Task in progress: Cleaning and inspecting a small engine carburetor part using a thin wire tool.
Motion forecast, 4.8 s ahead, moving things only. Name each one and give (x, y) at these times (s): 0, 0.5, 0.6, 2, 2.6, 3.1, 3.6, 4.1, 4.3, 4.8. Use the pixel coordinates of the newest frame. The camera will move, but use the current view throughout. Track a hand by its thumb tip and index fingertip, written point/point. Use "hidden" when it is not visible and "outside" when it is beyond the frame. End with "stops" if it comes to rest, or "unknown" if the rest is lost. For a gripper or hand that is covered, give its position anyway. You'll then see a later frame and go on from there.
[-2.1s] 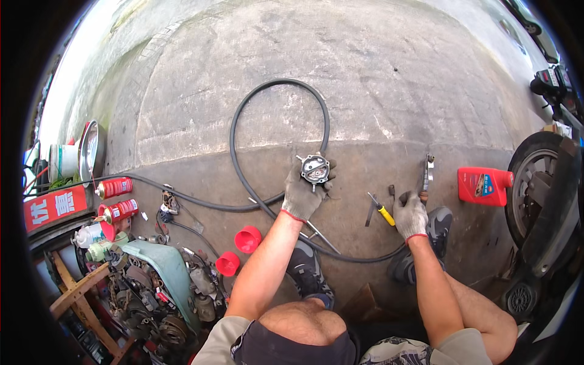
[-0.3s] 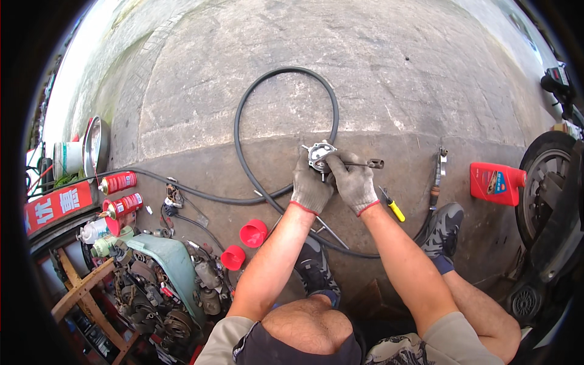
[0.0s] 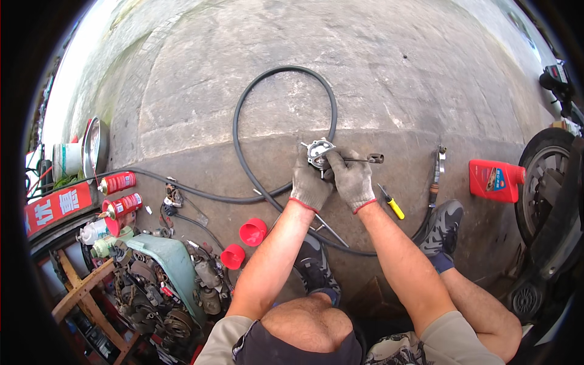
thin wire tool with socket end: (359, 161) (361, 159) (361, 159) (358, 159) (350, 160) (343, 164) (339, 165) (344, 166) (369, 161) (362, 161)
right hand: (331, 153)/(327, 156) (337, 151)/(331, 155) (338, 150)/(332, 155) (331, 153)/(327, 161) (325, 157)/(321, 160) (318, 164)/(315, 159) (317, 165)/(316, 157) (321, 168)/(316, 165) (345, 158)/(341, 159) (343, 157)/(339, 156)

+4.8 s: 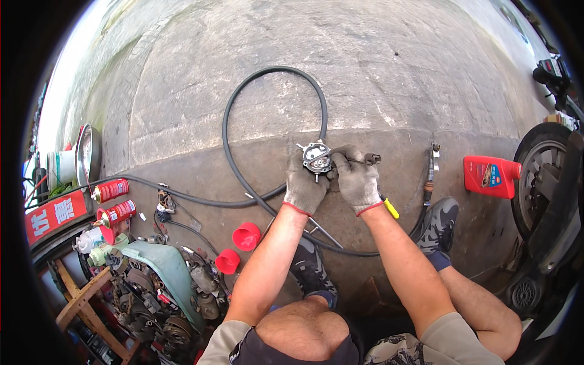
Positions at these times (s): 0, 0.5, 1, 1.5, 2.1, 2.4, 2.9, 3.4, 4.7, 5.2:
thin wire tool with socket end: (356, 162) (357, 161) (354, 154) (359, 152) (360, 155) (365, 158) (360, 153) (362, 151) (358, 160) (358, 161)

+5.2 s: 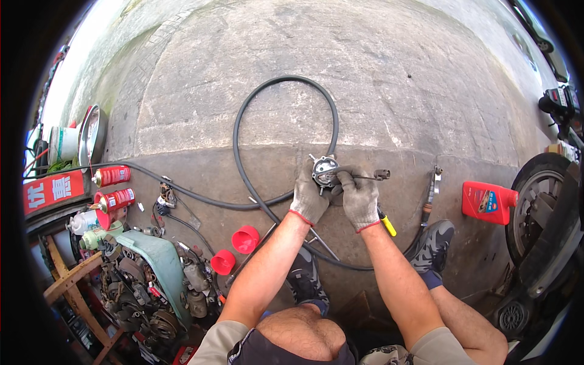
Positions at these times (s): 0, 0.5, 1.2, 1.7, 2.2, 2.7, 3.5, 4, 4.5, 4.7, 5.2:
left hand: (309, 160)/(328, 159) (310, 159)/(333, 158) (309, 159)/(332, 159) (310, 157)/(335, 158) (310, 159)/(333, 158) (310, 158)/(335, 158) (315, 160)/(338, 159) stops

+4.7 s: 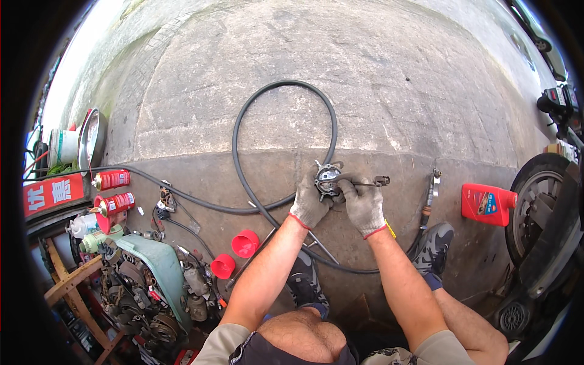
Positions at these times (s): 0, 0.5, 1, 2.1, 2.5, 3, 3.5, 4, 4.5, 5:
round metal carburetor part: (328, 180) (328, 179) (329, 179) (324, 142) (320, 135) (324, 138) stops
thin wire tool with socket end: (363, 184) (364, 181) (363, 184) (346, 233) stops
air blow gun on black hose: (434, 187) (434, 187) (434, 187) (434, 187) (430, 187) (431, 163) (360, 142) (357, 142) (355, 141) (363, 137)
left hand: (314, 166)/(339, 165) (314, 164)/(338, 165) (315, 164)/(340, 165) (304, 131)/(329, 127) (299, 124)/(324, 120) (303, 127)/(326, 124) (312, 122)/(325, 123) stops
right hand: (342, 183)/(339, 181) (343, 180)/(340, 178) (344, 181)/(340, 179) (417, 208)/(422, 201) (425, 198)/(431, 188) (431, 175)/(408, 155) (348, 158)/(353, 152) (350, 157)/(351, 153) (349, 155)/(352, 153) (353, 152)/(358, 151)

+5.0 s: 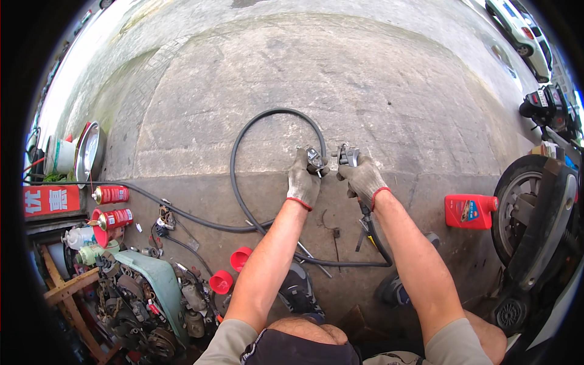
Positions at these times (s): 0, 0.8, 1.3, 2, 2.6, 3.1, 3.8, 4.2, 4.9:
round metal carburetor part: (314, 161) (315, 180) (313, 182) (311, 183) (309, 196) (310, 204) (310, 209) (309, 212) (316, 230)
thin wire tool with socket end: (336, 246) (336, 246) (336, 246) (336, 246) (336, 246) (337, 237) (329, 223) (330, 217) (367, 218)
air blow gun on black hose: (348, 159) (379, 180) (345, 180) (383, 181) (411, 189) stops
left hand: (301, 149)/(313, 150) (296, 166)/(320, 167) (296, 169)/(317, 169) (296, 170)/(318, 167) (290, 183)/(315, 180) (290, 188)/(320, 187) (290, 193)/(320, 192) (290, 198)/(319, 195) (299, 214)/(326, 218)
right hand: (339, 172)/(344, 172) (379, 188)/(372, 176) (342, 188)/(345, 183) (378, 186)/(379, 183) (406, 207)/(414, 193) (333, 240)/(343, 239) (344, 224)/(349, 223) (330, 224)/(338, 225) (353, 221)/(350, 222)

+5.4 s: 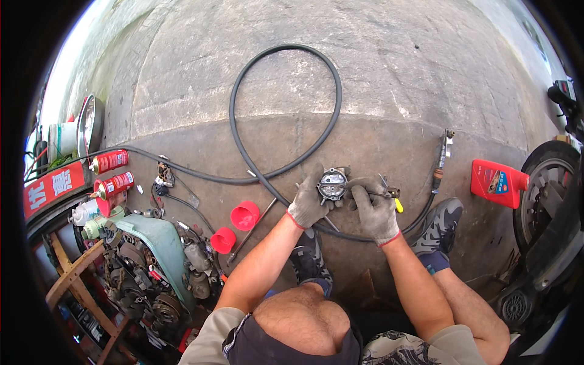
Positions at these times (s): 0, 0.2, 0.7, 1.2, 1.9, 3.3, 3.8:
thin wire tool with socket end: (376, 193) (373, 195) (368, 194) (364, 192) (365, 192) (367, 196) (362, 194)
right hand: (357, 190)/(352, 187) (353, 192)/(349, 188) (348, 193)/(346, 189) (347, 190)/(346, 187) (346, 191)/(345, 188) (351, 195)/(349, 192) (345, 193)/(346, 188)

